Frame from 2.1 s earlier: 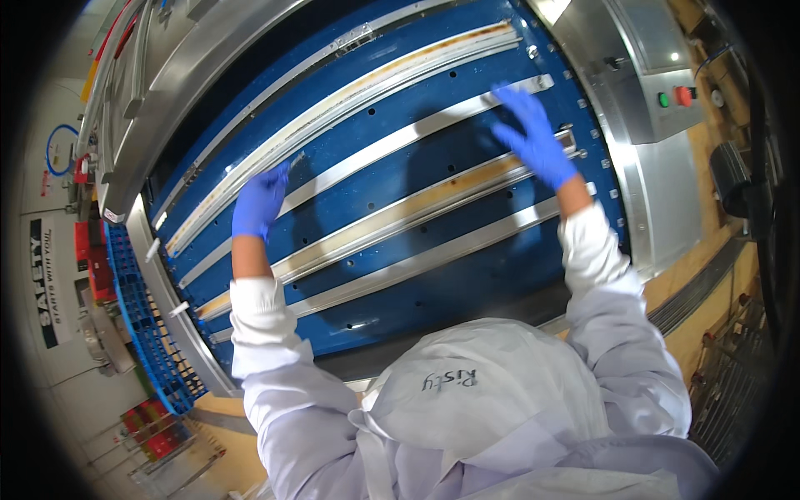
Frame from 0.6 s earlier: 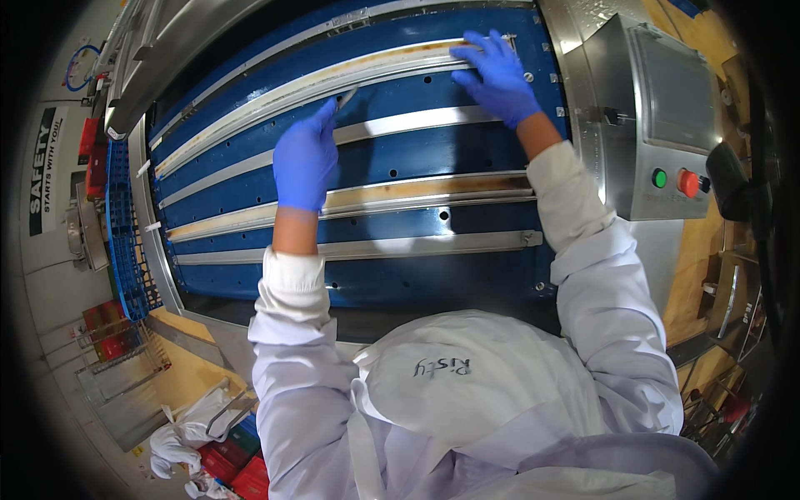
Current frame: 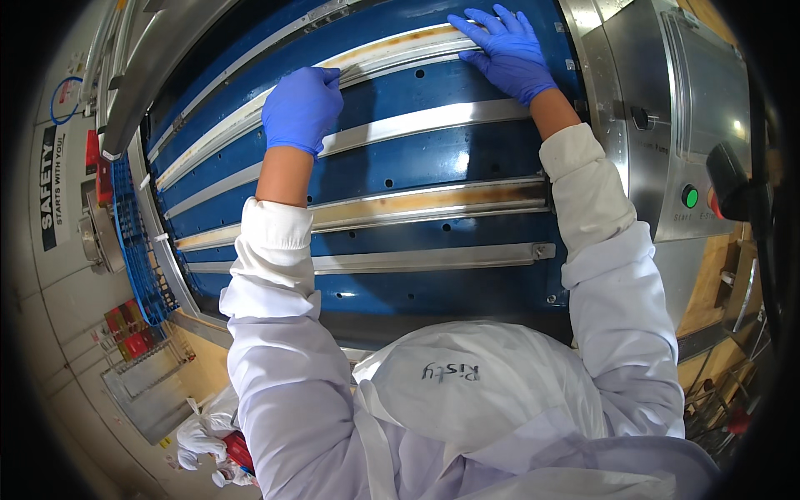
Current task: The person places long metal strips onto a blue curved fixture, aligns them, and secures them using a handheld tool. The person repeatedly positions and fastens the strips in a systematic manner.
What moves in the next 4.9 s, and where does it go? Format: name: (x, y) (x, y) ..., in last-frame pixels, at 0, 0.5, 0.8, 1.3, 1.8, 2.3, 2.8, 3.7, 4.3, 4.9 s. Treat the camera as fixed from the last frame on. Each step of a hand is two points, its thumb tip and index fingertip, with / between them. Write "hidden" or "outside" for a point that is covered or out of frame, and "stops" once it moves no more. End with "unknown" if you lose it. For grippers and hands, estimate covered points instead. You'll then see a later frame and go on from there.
thin metal hand tool: (348, 70) (351, 67) (355, 68) (360, 64) (357, 60) (372, 59) (372, 56) (381, 49) (386, 53) (394, 49)
left hand: (334, 79)/(331, 75) (337, 76)/(334, 75) (341, 76)/(337, 75) (347, 70)/(344, 71) (345, 65)/(344, 63) (358, 64)/(354, 63) (360, 59)/(355, 58) (370, 51)/(364, 51) (376, 55)/(362, 53) (382, 54)/(374, 49)

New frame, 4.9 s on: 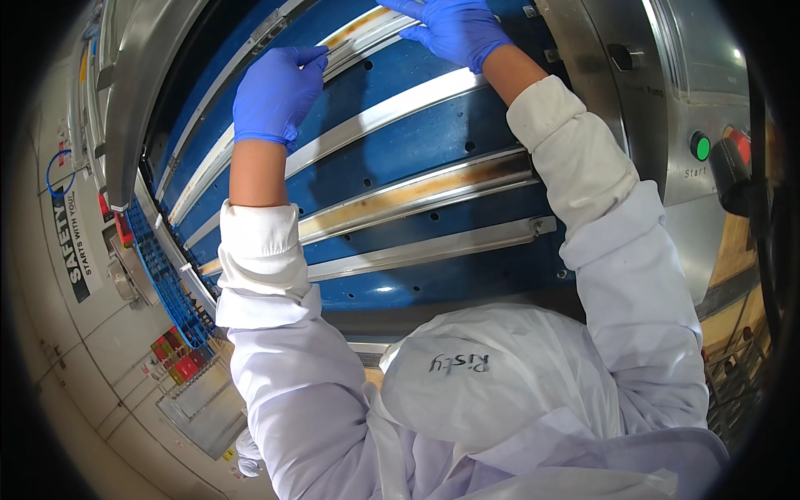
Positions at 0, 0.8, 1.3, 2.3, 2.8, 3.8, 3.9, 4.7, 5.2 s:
thin metal hand tool: (335, 49) (362, 35) (350, 40) (352, 39) (352, 39) (357, 39) (360, 38) (354, 33) (364, 33)
left hand: (322, 59)/(317, 54) (349, 38)/(340, 38) (334, 41)/(327, 43) (333, 45)/(325, 52) (333, 47)/(334, 41) (343, 47)/(333, 42) (345, 47)/(335, 42) (342, 41)/(329, 37) (351, 37)/(339, 31)
right hand: (402, 31)/outside (396, 31)/outside (398, 31)/outside (398, 32)/outside (399, 31)/outside (387, 28)/(373, 1) (388, 26)/(373, 0) (416, 56)/(405, 11) (413, 59)/(401, 14)

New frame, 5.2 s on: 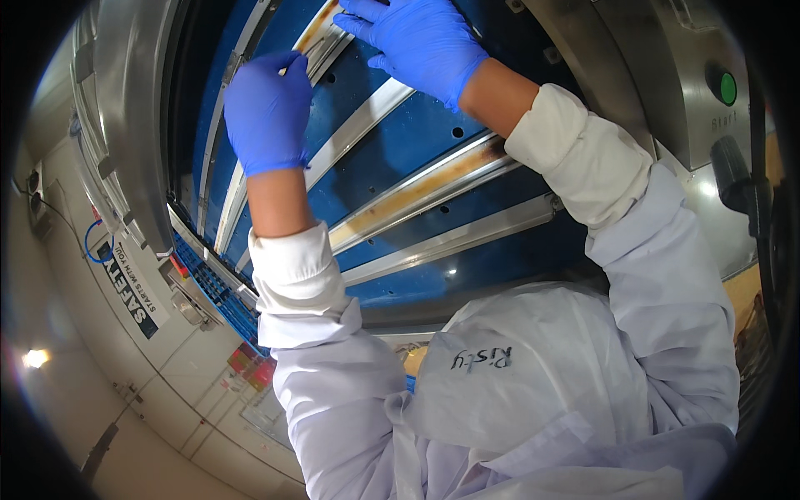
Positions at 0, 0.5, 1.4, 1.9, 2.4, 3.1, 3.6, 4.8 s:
thin metal hand tool: (314, 46) (307, 47) (300, 53) (312, 47) (316, 42) (313, 39) (325, 32) (389, 15)
left hand: (301, 56)/(290, 53) (295, 59)/(289, 57) (287, 64)/(279, 64) (296, 57)/(288, 56) (298, 52)/(291, 53) (294, 52)/(284, 50) (308, 41)/(300, 39) (390, 251)/(375, 233)
right hand: (373, 54)/(343, 13) (368, 42)/(343, 11) (363, 37)/(339, 18) (364, 47)/(346, 16) (369, 52)/(347, 15) (371, 44)/(347, 11) (374, 52)/(354, 12) (413, 16)/outside

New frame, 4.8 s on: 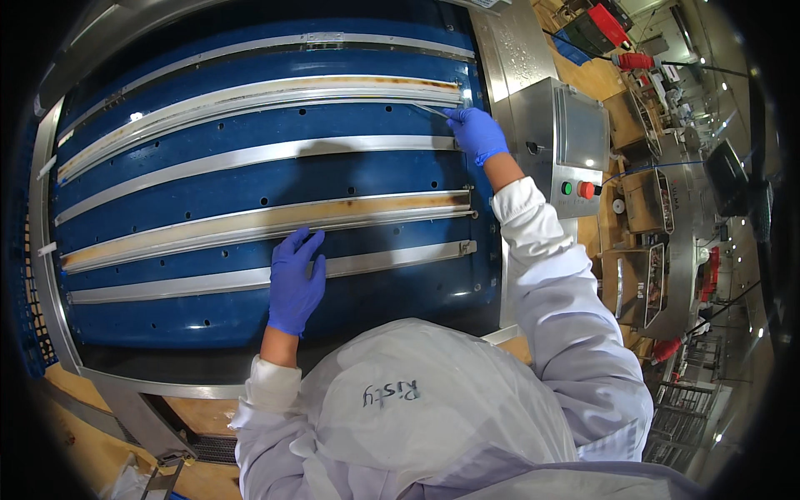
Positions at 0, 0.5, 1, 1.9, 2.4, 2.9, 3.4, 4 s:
thin metal hand tool: (431, 110) (440, 93) (442, 89) (449, 93) (454, 91) (455, 91) (454, 88) hidden
right hand: (447, 119)/(445, 109) (457, 102)/(456, 101) (462, 100)/(455, 96) (464, 98)/(465, 96) (470, 97)/(461, 92) (473, 98)/(463, 92) (471, 97)/(465, 96) (466, 100)/(465, 97)

